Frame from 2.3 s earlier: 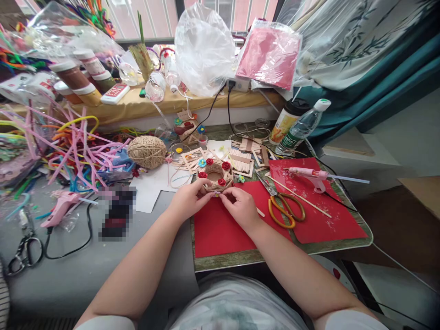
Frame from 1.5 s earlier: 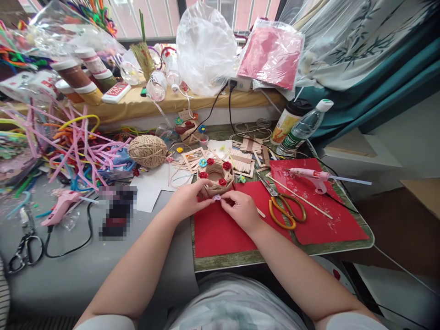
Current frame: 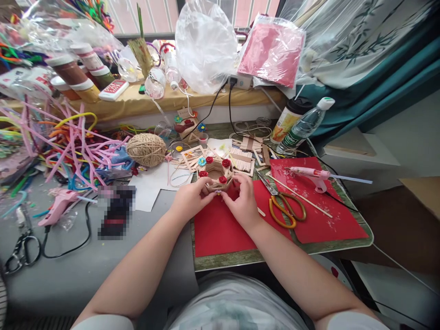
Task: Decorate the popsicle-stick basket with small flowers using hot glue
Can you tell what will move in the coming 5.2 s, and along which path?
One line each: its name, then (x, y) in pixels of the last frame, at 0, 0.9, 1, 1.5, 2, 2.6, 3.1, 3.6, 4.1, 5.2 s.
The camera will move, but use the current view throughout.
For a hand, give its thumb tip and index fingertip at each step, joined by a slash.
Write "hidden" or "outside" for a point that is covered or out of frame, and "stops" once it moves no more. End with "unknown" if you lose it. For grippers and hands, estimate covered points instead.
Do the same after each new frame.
small pale purple flower: (218, 192) (218, 191) (217, 191) (218, 192) (218, 192) (218, 192) (219, 193) (215, 196) (200, 192) (213, 192)
left hand: (214, 194)/(211, 184) (213, 192)/(212, 183) (213, 193)/(212, 184) (213, 192)/(212, 183) (212, 193)/(212, 183) (213, 193)/(212, 183) (212, 193)/(216, 191) (206, 197)/(209, 198) (195, 191)/(196, 194) (207, 190)/(209, 190)
right hand: (225, 191)/(231, 178) (225, 191)/(227, 175) (224, 192)/(227, 174) (225, 192)/(227, 174) (226, 192)/(227, 174) (225, 192)/(227, 174) (225, 193)/(228, 193) (229, 193)/(230, 184) (220, 201)/(215, 187) (217, 199)/(215, 196)

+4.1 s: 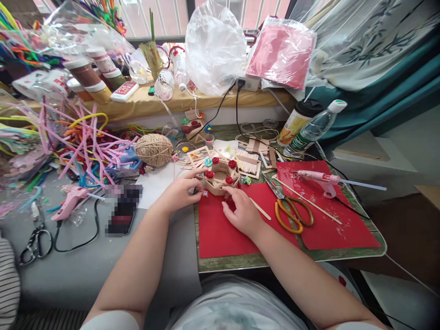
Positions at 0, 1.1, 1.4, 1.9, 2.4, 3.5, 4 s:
small pale purple flower: (206, 193) (219, 193) (220, 193) (220, 193) (222, 192) (224, 192) (225, 193)
left hand: (201, 192)/(202, 195) (213, 191)/(214, 192) (216, 191)/(217, 192) (199, 177)/(200, 165) (212, 188)/(207, 163) (221, 193)/(211, 165) (221, 194)/(211, 165)
right hand: (225, 202)/(221, 188) (222, 201)/(220, 197) (223, 195)/(222, 200) (224, 194)/(223, 202) (225, 195)/(224, 202) (227, 193)/(227, 202) (229, 195)/(227, 197)

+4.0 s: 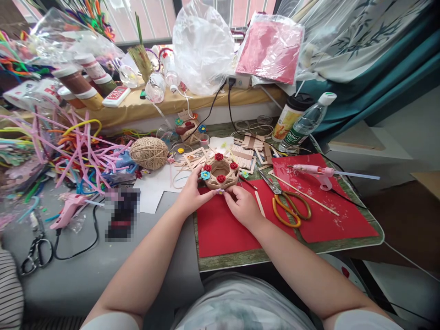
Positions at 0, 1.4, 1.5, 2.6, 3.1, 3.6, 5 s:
small pale purple flower: (221, 192) (220, 192) (220, 192) (221, 191) (221, 191) (221, 191) (242, 185)
left hand: (217, 193)/(206, 165) (204, 178)/(204, 180) (204, 178)/(204, 180) (216, 195)/(200, 163) (218, 192)/(205, 164) (218, 191)/(206, 164) (209, 186)/(202, 161)
right hand: (225, 193)/(223, 195) (226, 193)/(224, 194) (226, 193)/(224, 194) (226, 193)/(224, 195) (226, 192)/(225, 195) (226, 193)/(224, 194) (247, 185)/(244, 187)

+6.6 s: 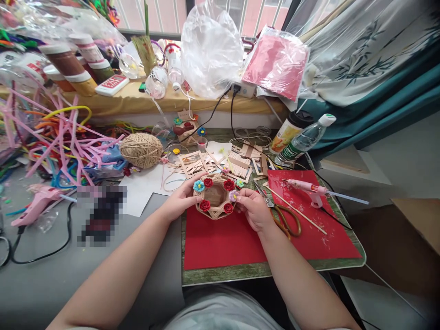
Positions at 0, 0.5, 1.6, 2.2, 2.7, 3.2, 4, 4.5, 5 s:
popsicle-stick basket with red and blue flowers: (216, 196) (215, 196) (213, 197) (211, 212) (211, 211) (211, 210) (212, 209) (210, 207) (212, 202)
left hand: (202, 199)/(205, 172) (198, 198)/(204, 172) (197, 186)/(204, 175) (206, 199)/(210, 189) (204, 197)/(214, 186) (204, 196)/(213, 186) (203, 194)/(211, 185) (202, 190)/(206, 181) (200, 191)/(205, 180)

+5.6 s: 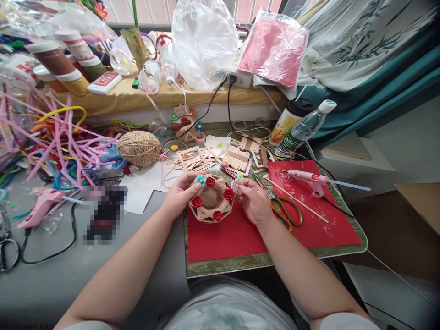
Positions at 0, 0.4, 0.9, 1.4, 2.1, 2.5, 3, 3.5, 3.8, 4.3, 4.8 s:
popsicle-stick basket with red and blue flowers: (211, 199) (214, 201) (214, 201) (209, 191) (214, 194) (214, 195) (209, 190) (204, 184) (210, 179) stops
small pale purple flower: (236, 185) (233, 187) (233, 188) (234, 183) (234, 181) (233, 182) (242, 183) (211, 218) (214, 197) (214, 199) (221, 198)
left hand: (200, 185)/(201, 179) (203, 193)/(206, 180) (204, 192)/(207, 179) (196, 181)/(197, 169) (202, 188)/(206, 176) (203, 188)/(206, 175) (197, 179)/(197, 165) (191, 177)/(193, 164) (197, 177)/(197, 163) (198, 176)/(198, 162) (208, 193)/(210, 189)
right hand: (239, 187)/(241, 188) (235, 189)/(240, 192) (235, 190)/(241, 194) (237, 185)/(240, 189) (237, 184)/(240, 188) (237, 185)/(240, 188) (243, 185)/(246, 187) (217, 217)/(218, 217) (219, 199)/(220, 201) (220, 198)/(220, 199) (226, 199)/(227, 202)

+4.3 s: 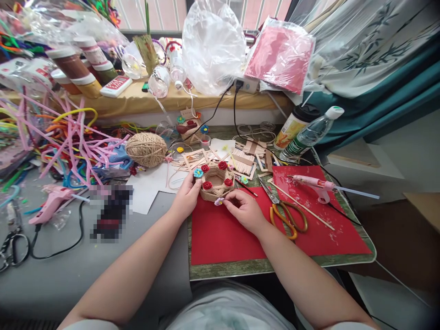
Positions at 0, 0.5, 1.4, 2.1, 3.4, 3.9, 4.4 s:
left hand: (203, 178)/(203, 165) (213, 195)/(216, 192) (216, 198)/(218, 191) (221, 206)/(218, 190) (204, 201)/(211, 187) (217, 200)/(212, 190) (215, 199)/(213, 190)

